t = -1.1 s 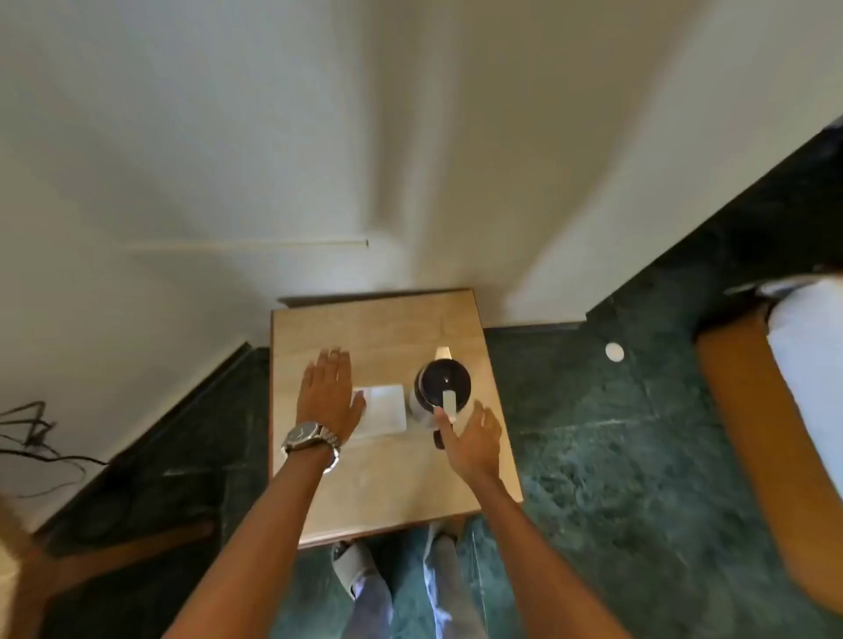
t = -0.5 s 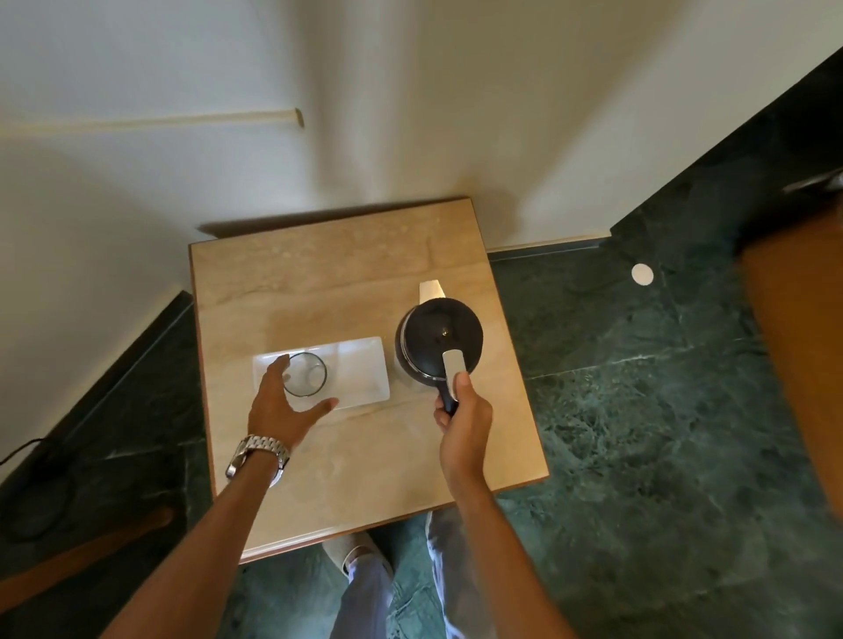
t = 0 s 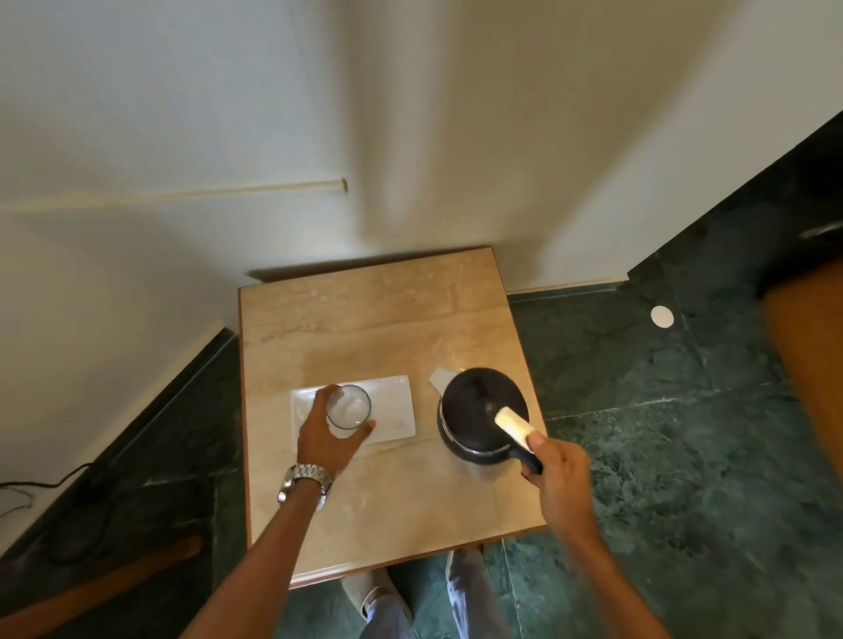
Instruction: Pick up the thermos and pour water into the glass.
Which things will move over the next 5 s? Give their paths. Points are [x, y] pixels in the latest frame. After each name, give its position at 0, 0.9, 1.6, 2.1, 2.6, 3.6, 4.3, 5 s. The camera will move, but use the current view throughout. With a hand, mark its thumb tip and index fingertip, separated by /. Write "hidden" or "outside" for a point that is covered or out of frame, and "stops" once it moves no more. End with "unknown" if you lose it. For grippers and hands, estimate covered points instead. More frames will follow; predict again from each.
small clear drinking glass: [348, 410] [324, 590] [271, 575] [265, 573] [281, 556] [281, 580] [279, 584] [284, 590]
steel thermos with black lid: [481, 416] [577, 623] [529, 587] [528, 587] [518, 516] [496, 479] [535, 510] [538, 552]
left hand: [376, 425]/[342, 390] outside/[332, 505] [352, 636]/[273, 489] [349, 628]/[271, 482] [360, 621]/[275, 469] outside/[278, 478] outside/[272, 491] outside/[272, 498]
right hand: [528, 437]/[517, 466] [580, 532]/[684, 581] [389, 493]/[571, 484] [296, 456]/[484, 478] [193, 419]/[419, 431] [44, 484]/[350, 368] [51, 491]/[364, 387] outside/[334, 412]

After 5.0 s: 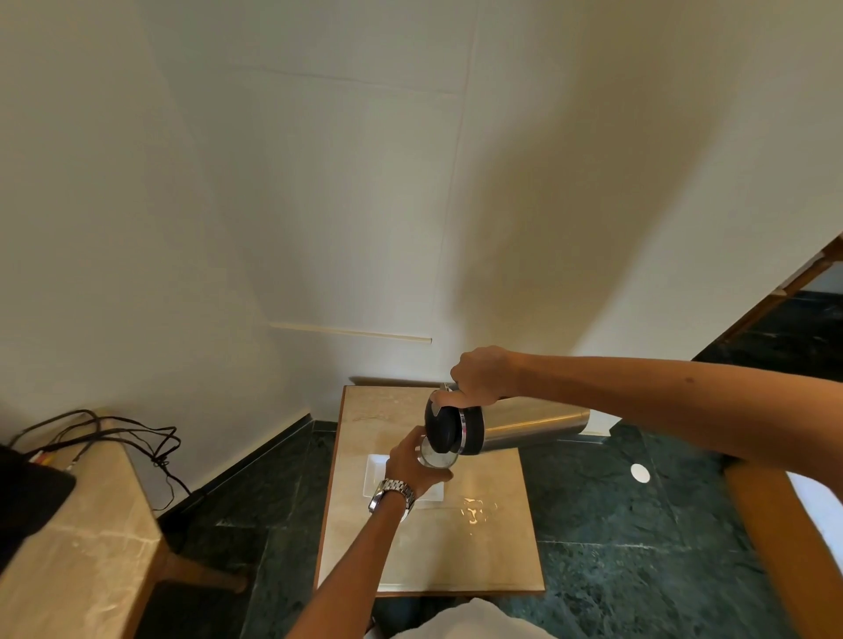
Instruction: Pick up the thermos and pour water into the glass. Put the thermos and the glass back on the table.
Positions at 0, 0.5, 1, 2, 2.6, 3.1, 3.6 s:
small clear drinking glass: [436, 453] [436, 456] [437, 458] [430, 446] [414, 460] [404, 464] [402, 467]
steel thermos with black lid: [502, 422] [503, 423] [505, 425] [505, 437] [491, 453] [483, 448] [479, 444]
left hand: [458, 472]/[433, 432] [456, 477]/[433, 437] [457, 481]/[433, 439] [452, 465]/[425, 430] [431, 475]/[411, 444] [418, 479]/[402, 453] [416, 479]/[400, 456]
right hand: [433, 394]/[472, 392] [434, 396]/[473, 396] [436, 394]/[475, 394] [505, 382]/[529, 419] [523, 460]/[506, 485] [510, 459]/[488, 472] [488, 460]/[473, 473]

